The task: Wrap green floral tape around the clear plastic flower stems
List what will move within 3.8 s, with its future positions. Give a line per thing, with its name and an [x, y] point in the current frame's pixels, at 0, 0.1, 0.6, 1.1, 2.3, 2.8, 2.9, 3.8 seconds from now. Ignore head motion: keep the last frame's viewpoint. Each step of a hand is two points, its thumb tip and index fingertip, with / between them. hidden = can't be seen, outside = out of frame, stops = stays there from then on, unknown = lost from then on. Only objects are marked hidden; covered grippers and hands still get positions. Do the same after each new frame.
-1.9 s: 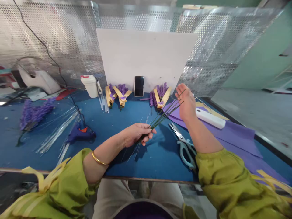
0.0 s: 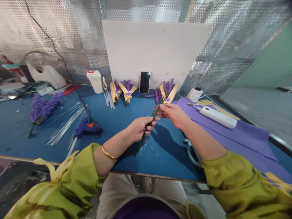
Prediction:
bundle of green stems: [149, 124] [144, 122] [137, 118] [138, 118] [141, 117] [142, 128] [140, 129] [131, 125]
left hand: [153, 117]/[158, 120] [146, 112]/[150, 114] [136, 107]/[139, 108] [136, 106]/[140, 108] [146, 110]/[149, 113] [152, 116]/[156, 120] [149, 115]/[153, 118] [138, 113]/[139, 114]
right hand: [159, 105]/[157, 108] [162, 103]/[160, 105] [145, 98]/[143, 96] [144, 97]/[145, 99] [159, 94]/[160, 94] [155, 99]/[152, 96] [155, 101]/[152, 100] [163, 113]/[162, 112]

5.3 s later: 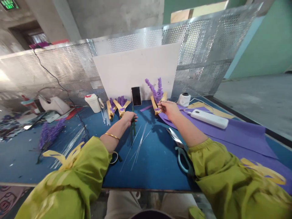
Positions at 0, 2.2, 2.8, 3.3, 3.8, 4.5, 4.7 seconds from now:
bundle of green stems: [133, 129] [135, 123] [135, 123] [135, 123] [135, 123] hidden hidden
purple lavender sprig: [152, 89] [148, 109] [151, 94] [182, 46] [198, 56] [184, 65] [184, 65]
purple lavender sprig: [160, 89] [145, 115] stops
lavender bouquet in yellow paper: [122, 106] [122, 104] [122, 103] [140, 99] [141, 98] [146, 101] [146, 101]
left hand: [137, 111]/[137, 113] [127, 111]/[122, 113] [125, 110]/[124, 110] [141, 121]/[138, 116] [142, 122]/[139, 116] [145, 125]/[143, 120] [145, 126]/[143, 120]
right hand: [160, 103]/[160, 102] [155, 114]/[156, 116] [158, 104]/[157, 106] [167, 84]/[169, 85] [164, 88]/[164, 86] [160, 91]/[162, 94] [161, 90]/[163, 94]

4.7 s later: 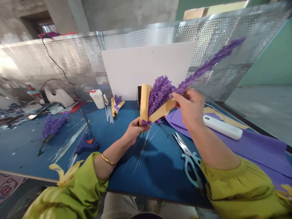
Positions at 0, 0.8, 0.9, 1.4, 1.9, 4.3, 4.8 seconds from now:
purple lavender sprig: [208, 66] [202, 78] [208, 77] [202, 76] [197, 79] [222, 64] [212, 67]
lavender bouquet in yellow paper: [154, 102] [156, 104] [157, 105] [158, 106] [158, 106] [125, 104] [125, 104]
left hand: [151, 128]/[149, 122] [152, 129]/[150, 123] [152, 130]/[150, 124] [152, 132]/[152, 126] [152, 132]/[151, 126] [118, 106]/[115, 109] [117, 108]/[114, 108]
right hand: [173, 92]/[175, 96] [179, 88]/[180, 89] [187, 83]/[186, 85] [181, 88]/[183, 91] [179, 91]/[182, 96] [191, 82]/[193, 82] [187, 85]/[188, 86]

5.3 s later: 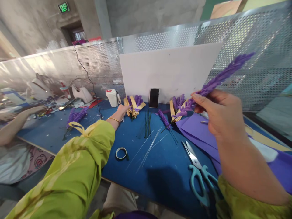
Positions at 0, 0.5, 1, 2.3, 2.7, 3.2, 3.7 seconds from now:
purple lavender sprig: [218, 79] [169, 113] [148, 110] [145, 111] [139, 110] [142, 100] [144, 100]
purple lavender sprig: [164, 119] [164, 119] [162, 119] [138, 112] [132, 114] [138, 102] [140, 101]
left hand: [129, 104]/[127, 104] [161, 128]/[164, 130] [150, 127]/[152, 126] [151, 125]/[152, 127] [151, 123]/[151, 126] [147, 123]/[148, 122] [146, 123]/[148, 122]
right hand: [193, 96]/[194, 96] [166, 111]/[167, 115] [173, 132]/[172, 134] [147, 135]/[148, 138] [150, 132]/[153, 135] [149, 114]/[149, 116] [148, 113]/[149, 116]

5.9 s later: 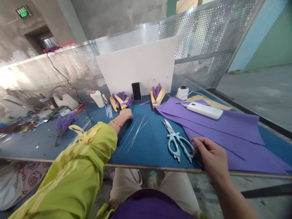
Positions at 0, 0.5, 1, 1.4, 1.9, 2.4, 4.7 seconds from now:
bundle of green stems: hidden [130, 110] hidden hidden hidden [139, 104] [139, 104]
left hand: [132, 118]/[130, 116] [128, 113]/[126, 112] unknown
right hand: [194, 139]/[192, 142] [194, 140]/[191, 143] [194, 141]/[193, 144] [193, 142]/[193, 145] [193, 141]/[193, 145] [193, 142]/[193, 145] [132, 194]/[135, 151]

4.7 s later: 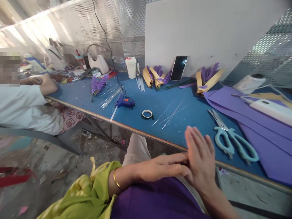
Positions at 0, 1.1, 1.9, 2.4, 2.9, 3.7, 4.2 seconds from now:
roll of green floral tape: [147, 114] [165, 149] [166, 154] [165, 151] [145, 115] [142, 111] [142, 111]
left hand: [187, 169]/[204, 165] [164, 159]/[162, 158] [171, 168]/[163, 165] [168, 163]/[164, 161] [147, 118]/[145, 119] [166, 118]/[162, 115] [159, 114]/[160, 115]
right hand: [181, 171]/[188, 132] [170, 156]/[169, 142] [180, 154]/[176, 153] [180, 155]/[174, 152] [189, 146]/[184, 143] [191, 105]/[190, 107] [190, 106]/[190, 110]

